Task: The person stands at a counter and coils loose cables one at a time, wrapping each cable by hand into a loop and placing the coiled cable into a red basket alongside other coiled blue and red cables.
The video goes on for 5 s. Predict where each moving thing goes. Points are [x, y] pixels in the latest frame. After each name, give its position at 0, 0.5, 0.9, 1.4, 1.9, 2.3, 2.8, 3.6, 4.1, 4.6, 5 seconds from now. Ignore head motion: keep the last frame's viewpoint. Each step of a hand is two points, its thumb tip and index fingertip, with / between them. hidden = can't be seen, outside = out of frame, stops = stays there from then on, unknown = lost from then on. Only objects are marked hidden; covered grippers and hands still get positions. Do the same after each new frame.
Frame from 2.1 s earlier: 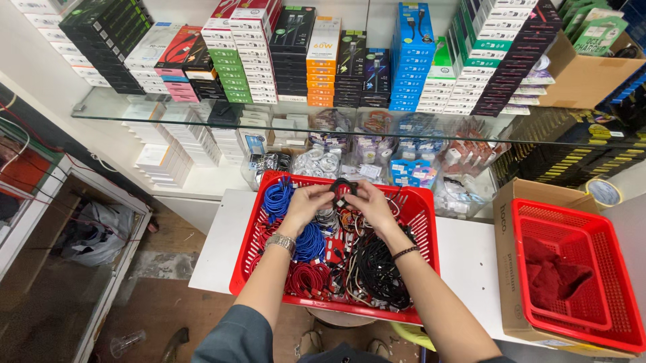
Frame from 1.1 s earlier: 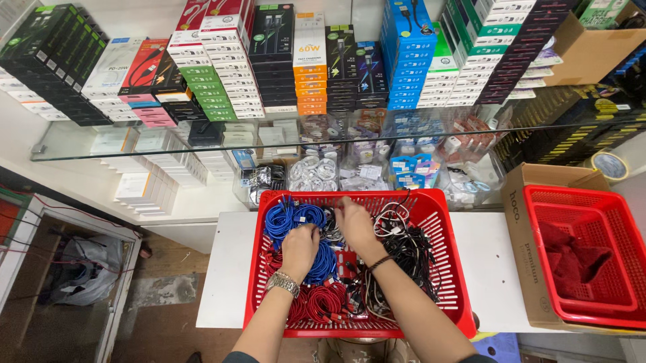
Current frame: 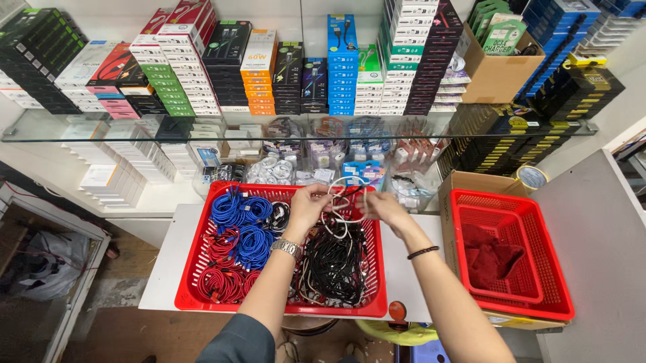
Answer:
white cable: [343, 200] [302, 190] [413, 157] [398, 200] [355, 206] [370, 178] [382, 182] [395, 180] [358, 189] [322, 189] [329, 197]
left hand: [330, 197]/[332, 194] [271, 193]/[270, 193] [325, 215]/[319, 195] [343, 236]/[335, 246] [347, 202]/[346, 212] [279, 170]/[290, 170] [334, 185]/[335, 182] [398, 198]/[409, 203] [351, 202]/[351, 199] [316, 164]/[329, 162] [320, 176]/[329, 192]
right hand: [362, 195]/[353, 201] [387, 172]/[385, 178] [444, 141]/[432, 151] [476, 170]/[471, 174] [370, 196]/[361, 198] [449, 158]/[438, 158] [424, 158]/[408, 164] [430, 130]/[421, 130] [374, 200]/[367, 204] [325, 213]/[318, 220] [350, 180]/[346, 188]

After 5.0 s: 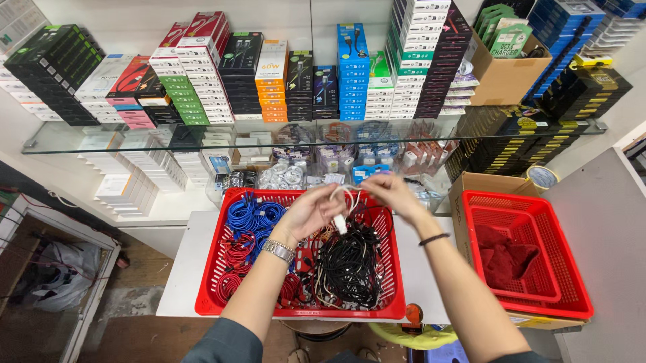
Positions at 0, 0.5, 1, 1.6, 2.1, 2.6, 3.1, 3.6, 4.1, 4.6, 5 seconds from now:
white cable: [344, 202] [350, 201] [336, 190] [317, 200] [334, 193] [331, 197] [340, 207] [328, 202] [324, 206] [296, 206] [303, 221]
left hand: [334, 181]/[343, 197] [334, 168]/[342, 185] [312, 156]/[323, 170] [314, 169]/[325, 173] [324, 175]/[333, 189] [323, 191]/[330, 190] [333, 203]/[336, 205] [321, 197]/[320, 190] [319, 203]/[318, 199] [293, 203]/[294, 201] [284, 231]/[285, 219]
right hand: [362, 184]/[358, 192] [364, 188]/[355, 195] [357, 195]/[346, 199] [320, 232]/[313, 235] [350, 192]/[338, 188] [356, 199]/[347, 198] [361, 195]/[341, 204] [355, 218]/[353, 201] [337, 207]/[328, 203] [306, 207]/[306, 195] [312, 217]/[313, 210]

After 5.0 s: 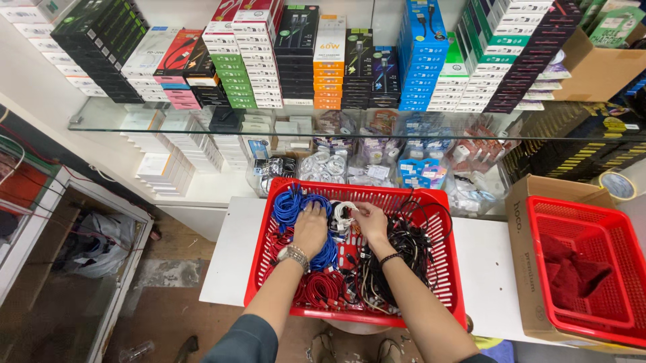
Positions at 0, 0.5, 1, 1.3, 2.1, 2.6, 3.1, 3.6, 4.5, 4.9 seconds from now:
black cable: [426, 214] [426, 214] [413, 215] [505, 201] [435, 175] [398, 172] [456, 188] [449, 171] [447, 169] [419, 159]
left hand: [321, 222]/[322, 209] [320, 230]/[318, 211] [389, 222]/[388, 190] [434, 227]/[429, 245] [422, 158]/[432, 173] [295, 127]/[311, 136] [380, 173]/[393, 188] [405, 201]/[409, 207] [387, 185]/[394, 193] [379, 193]/[389, 200]
right hand: [351, 209]/[352, 201] [333, 211]/[339, 200] [419, 210]/[414, 209] [530, 152]/[525, 151] [449, 179]/[435, 165] [469, 200]/[464, 209] [468, 169]/[461, 179] [468, 147]/[458, 160] [446, 168]/[440, 158] [445, 136]/[441, 138]

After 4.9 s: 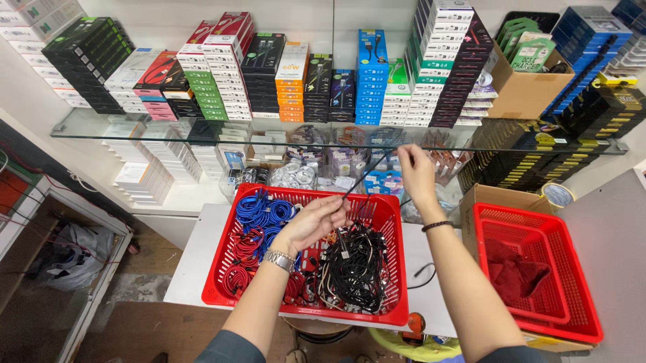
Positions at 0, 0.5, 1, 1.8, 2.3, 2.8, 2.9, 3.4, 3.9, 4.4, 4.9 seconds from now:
black cable: [373, 169] [359, 186] [364, 175] [330, 179] [341, 194] [322, 196] [333, 195] [336, 202] [345, 216] [335, 204] [338, 195]
left hand: [338, 199]/[347, 206] [350, 168]/[362, 172] [348, 178]/[355, 193] [343, 181]/[335, 182] [333, 200]/[323, 203] [325, 183]/[328, 207] [328, 186]/[331, 201] [329, 198]/[332, 198] [336, 213]/[342, 213] [330, 204]/[329, 197] [333, 196]/[332, 190]
right hand: [401, 151]/[399, 153] [350, 202]/[348, 206] [386, 164]/[382, 163] [354, 197]/[351, 197] [367, 189]/[365, 187] [343, 192]/[337, 192] [351, 181]/[344, 182] [355, 208]/[350, 201] [357, 195]/[346, 195] [335, 212]/[335, 204] [335, 208]/[342, 191]

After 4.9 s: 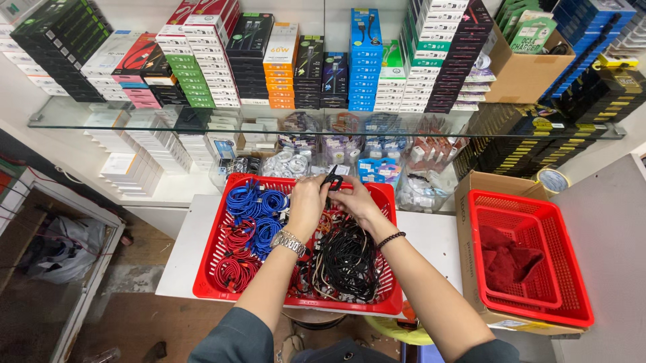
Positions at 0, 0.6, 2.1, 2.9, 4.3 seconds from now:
black cable: [332, 183] [326, 188] [290, 210] [290, 210] hidden
black cable: hidden hidden [359, 220] [352, 139] [338, 176]
left hand: [326, 185]/[325, 178] [315, 190]/[321, 187] [312, 211]/[314, 210] [294, 179]/[303, 180] [314, 196]/[317, 205]
right hand: [329, 196]/[336, 179] [345, 183]/[337, 180] [354, 242]/[353, 227] [397, 126]/[392, 137] [363, 163]/[360, 166]

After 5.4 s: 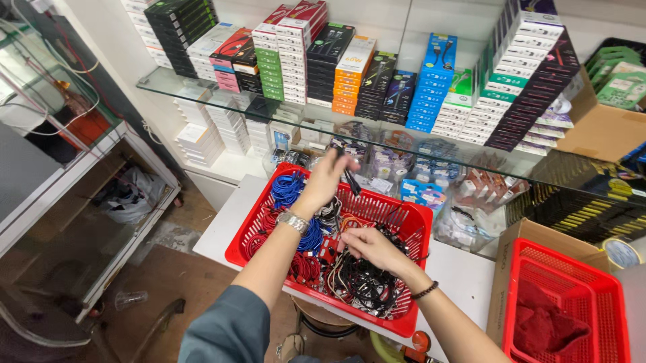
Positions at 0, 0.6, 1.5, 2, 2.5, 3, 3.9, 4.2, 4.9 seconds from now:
black cable: [346, 173] [345, 189] [341, 191] [332, 195] [342, 191] [344, 204] [320, 199] [329, 202] [320, 198]
left hand: [346, 161]/[349, 167] [354, 190]/[346, 193] [347, 176]/[343, 200] [329, 192]/[325, 181] [338, 187]/[339, 175] [339, 208]/[335, 191] [322, 224]/[324, 204] [321, 219]/[324, 207] [373, 243]/[367, 232]
right hand: [346, 236]/[343, 251] [366, 216]/[359, 217] [347, 194]/[346, 185] [354, 202]/[351, 194] [354, 187]/[347, 181] [349, 210]/[349, 200] [332, 198]/[335, 194] [339, 201]/[342, 198] [375, 238]/[378, 236]

